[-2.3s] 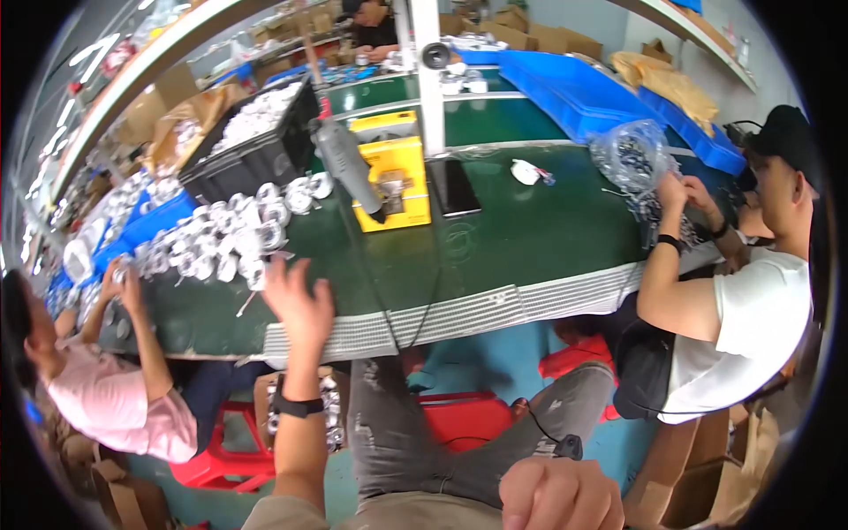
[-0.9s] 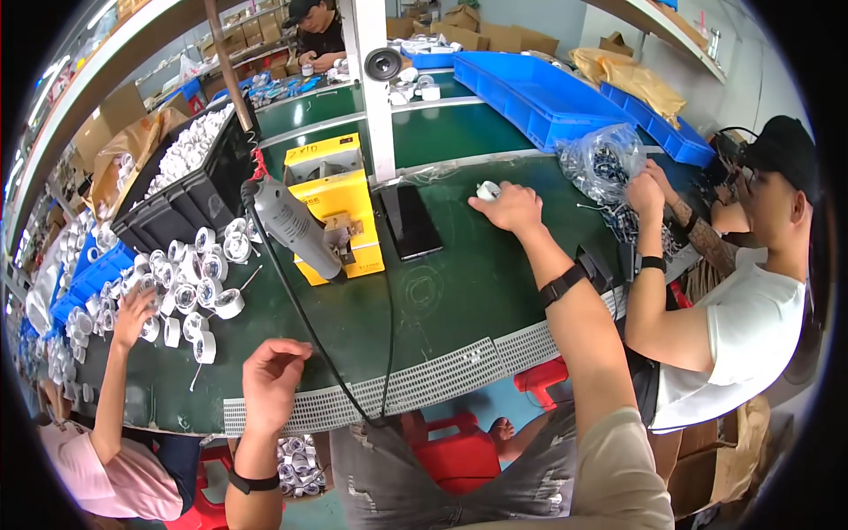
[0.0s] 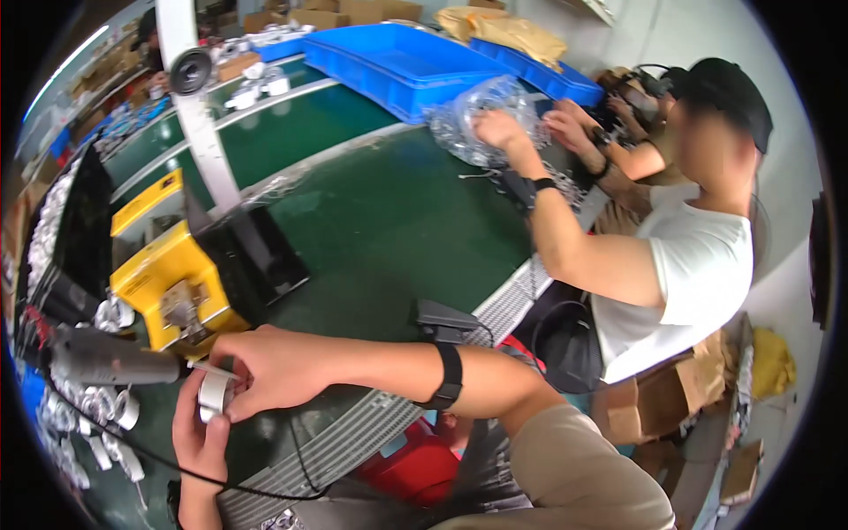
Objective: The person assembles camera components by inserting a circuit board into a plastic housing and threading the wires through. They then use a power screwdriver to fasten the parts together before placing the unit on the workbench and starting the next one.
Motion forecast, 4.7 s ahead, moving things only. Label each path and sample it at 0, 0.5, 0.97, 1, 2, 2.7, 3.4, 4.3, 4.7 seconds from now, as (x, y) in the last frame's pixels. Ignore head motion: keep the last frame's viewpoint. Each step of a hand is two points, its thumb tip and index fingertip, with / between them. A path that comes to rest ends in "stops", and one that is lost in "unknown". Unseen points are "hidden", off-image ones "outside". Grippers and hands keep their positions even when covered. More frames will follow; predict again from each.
white round camera housing with wires: (215, 392) (225, 420) (214, 415) (213, 414) (180, 409) (196, 414) (206, 408) (224, 396) (223, 396)
grey power screwdriver: (113, 358) (113, 358) (113, 358) (113, 358) (113, 358) (113, 358) (113, 358) (137, 213) (138, 208)
left hand: (224, 420)/(205, 366) (203, 413)/(224, 377) (186, 374)/(242, 374) (188, 374)/(242, 375) (208, 406)/(189, 357) (218, 407)/(202, 351) (235, 387)/(226, 342) (239, 371)/(246, 348) (240, 369)/(247, 347)
right hand: (238, 411)/(225, 365) (228, 379)/(233, 385) (259, 395)/(261, 384) (260, 393)/(261, 383) (261, 377)/(240, 357) (239, 383)/(229, 371) (236, 377)/(221, 355) (150, 201)/(168, 161) (142, 210)/(157, 184)

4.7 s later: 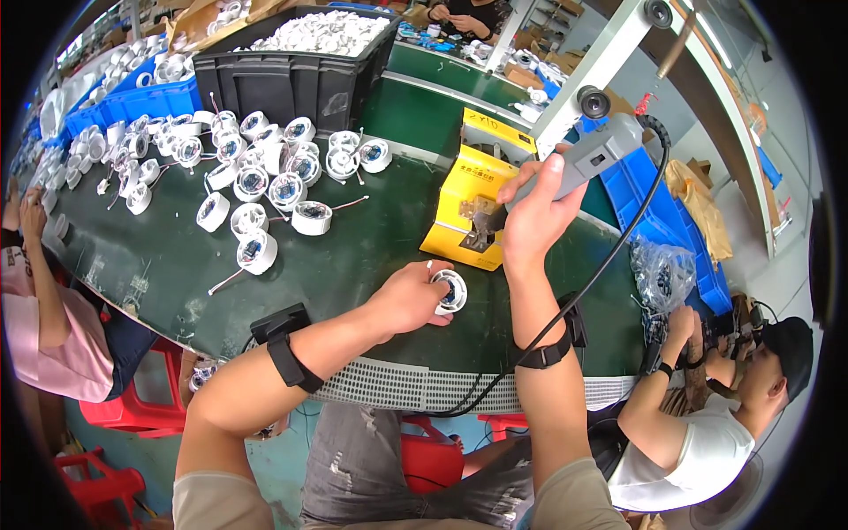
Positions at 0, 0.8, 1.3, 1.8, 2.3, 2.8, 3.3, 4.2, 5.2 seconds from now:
white round camera housing with wires: (447, 291) (442, 292) (439, 290) (434, 287) (348, 202) (329, 189) stops
white round camera housing with wires: hidden hidden hidden hidden hidden (651, 271) (618, 280) (500, 306) (513, 304)
grey power screwdriver: (579, 162) (561, 227) (552, 224) (550, 219) (557, 214) (510, 192) (495, 185) stops
left hand: (448, 285)/(452, 275) (444, 283)/(452, 279) (441, 283)/(447, 278) (437, 277)/(444, 274) (386, 252)/(384, 207) (392, 267)/(387, 238) (418, 275)/(416, 264) (463, 303)/(470, 273) (445, 257)/(469, 267)
right hand: (557, 155)/(555, 145) (543, 231)/(532, 198) (520, 232)/(517, 199) (512, 232)/(508, 200) (516, 224)/(522, 198) (462, 213)/(491, 189) (585, 231)/(610, 224) (490, 288)/(477, 268) (465, 299)/(466, 294)

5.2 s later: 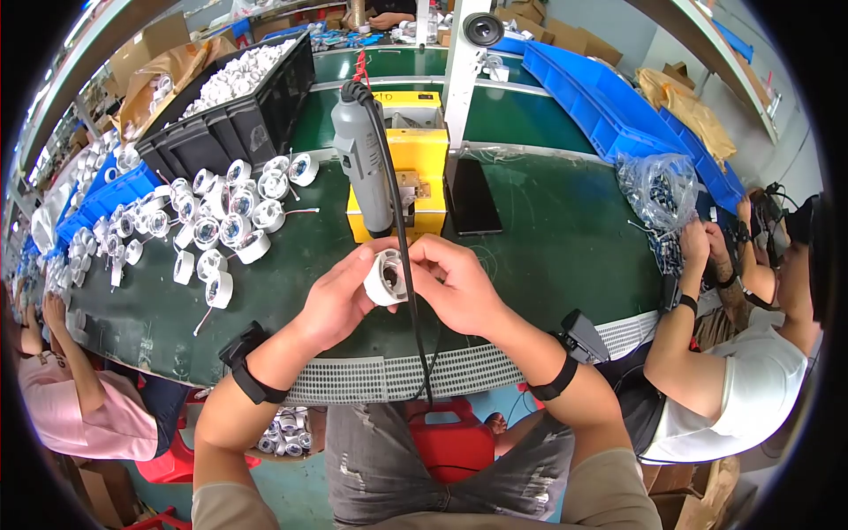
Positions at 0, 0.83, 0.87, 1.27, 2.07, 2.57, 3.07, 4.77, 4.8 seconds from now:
white round camera housing with wires: (387, 277) (379, 267) (380, 268) (389, 271) (371, 277) stops
grey power screwdriver: (363, 162) (363, 162) (363, 162) (363, 162) (414, 122) (449, 100) (446, 98) (412, 164) (408, 166)
left hand: (363, 244)/(404, 246) (363, 253)/(387, 220) (366, 255)/(388, 221) (382, 275)/(384, 215) (384, 267)/(390, 259) (386, 265)/(397, 258) stops
right hand: (400, 279)/(403, 274) (408, 268)/(400, 256) (407, 270)/(400, 258) (401, 268)/(412, 230) (375, 159)/(401, 110) (427, 103)/(436, 84) (425, 107)/(430, 90) (401, 182)/(390, 160) (396, 185)/(385, 163)

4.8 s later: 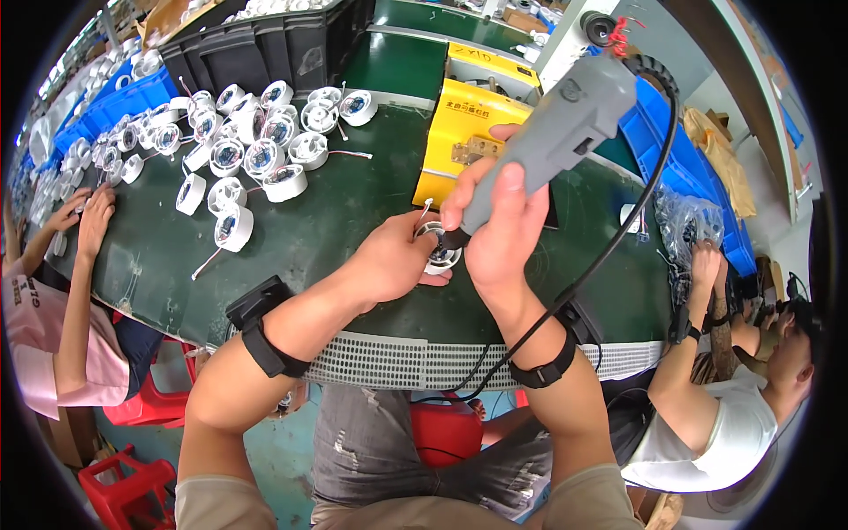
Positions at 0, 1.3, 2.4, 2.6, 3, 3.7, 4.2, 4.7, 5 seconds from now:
white round camera housing with wires: (437, 248) hidden hidden hidden (287, 151) stops
white round camera housing with wires: (632, 219) (523, 266) (530, 262) (513, 247) (473, 243) (489, 245) (493, 248) (504, 234) (510, 244)
grey power screwdriver: (546, 146) (477, 102) stops
left hand: (438, 233)/(452, 232) (406, 195)/(417, 212) (430, 219)/(440, 206) (429, 201)/(451, 201) (417, 189)/(450, 204) (430, 199)/(458, 198) (440, 222)/(458, 202) (430, 214)/(451, 185) (444, 236)/(465, 185)
right hand: (525, 161)/(497, 129) (436, 276)/(446, 200) (468, 217)/(450, 214) (480, 219)/(468, 230) (471, 241)/(478, 246) (471, 232)/(470, 251) (467, 238)/(473, 237) (481, 260)/(483, 228) (478, 243)/(474, 219)

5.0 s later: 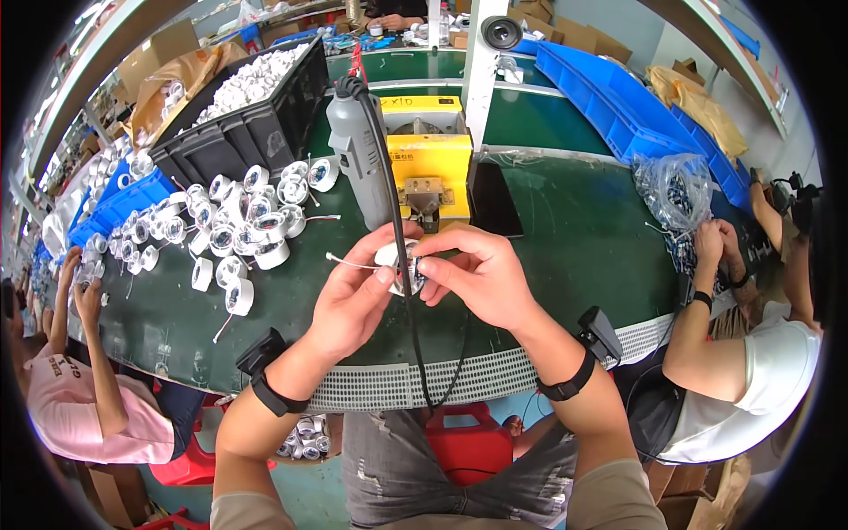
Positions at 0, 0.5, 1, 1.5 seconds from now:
white round camera housing with wires: (400, 268) (406, 274) (410, 282) (411, 275)
grey power screwdriver: (360, 156) (360, 156) (360, 156) (462, 105)
left hand: (387, 272)/(403, 224) (392, 271)/(399, 213) (414, 275)/(426, 258) (409, 265)/(420, 253)
right hand: (422, 270)/(416, 251) (412, 278)/(415, 240) (402, 225)/(424, 171) (442, 124)/(468, 96)

